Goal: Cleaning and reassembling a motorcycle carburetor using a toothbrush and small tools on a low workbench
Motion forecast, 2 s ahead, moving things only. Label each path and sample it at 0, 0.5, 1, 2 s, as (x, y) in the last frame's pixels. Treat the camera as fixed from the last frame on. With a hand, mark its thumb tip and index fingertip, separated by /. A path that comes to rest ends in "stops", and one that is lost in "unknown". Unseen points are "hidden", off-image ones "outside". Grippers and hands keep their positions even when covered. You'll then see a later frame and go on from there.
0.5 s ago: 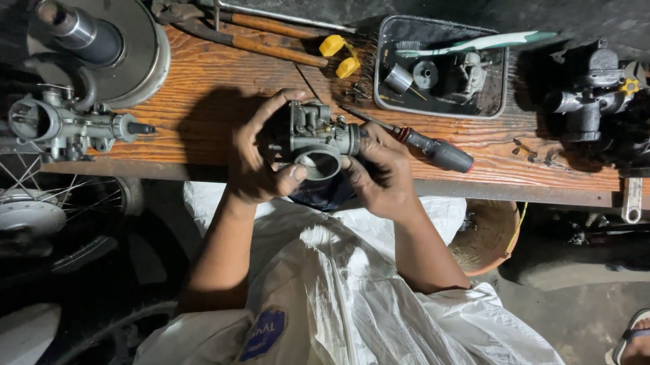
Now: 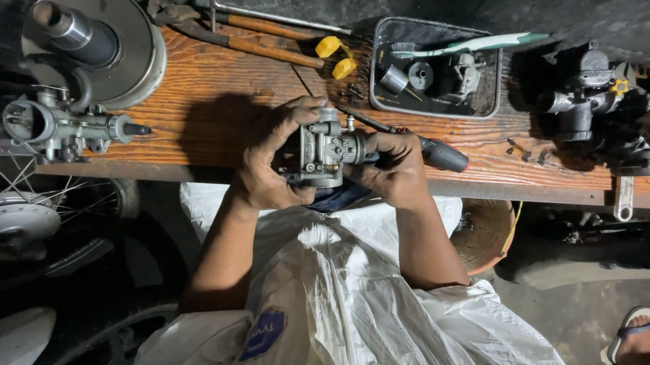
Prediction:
grey metal carburetor body: (324, 148) (318, 141) (326, 130) (320, 152)
dark blue rag: (342, 190) (353, 169) (342, 180) (355, 156)
left hand: (331, 178)/(323, 120) (329, 178)/(316, 99) (318, 154)/(301, 82) (324, 180)/(315, 126)
right hand: (343, 173)/(357, 164) (368, 152)/(371, 110) (345, 154)/(366, 127) (361, 145)/(367, 129)

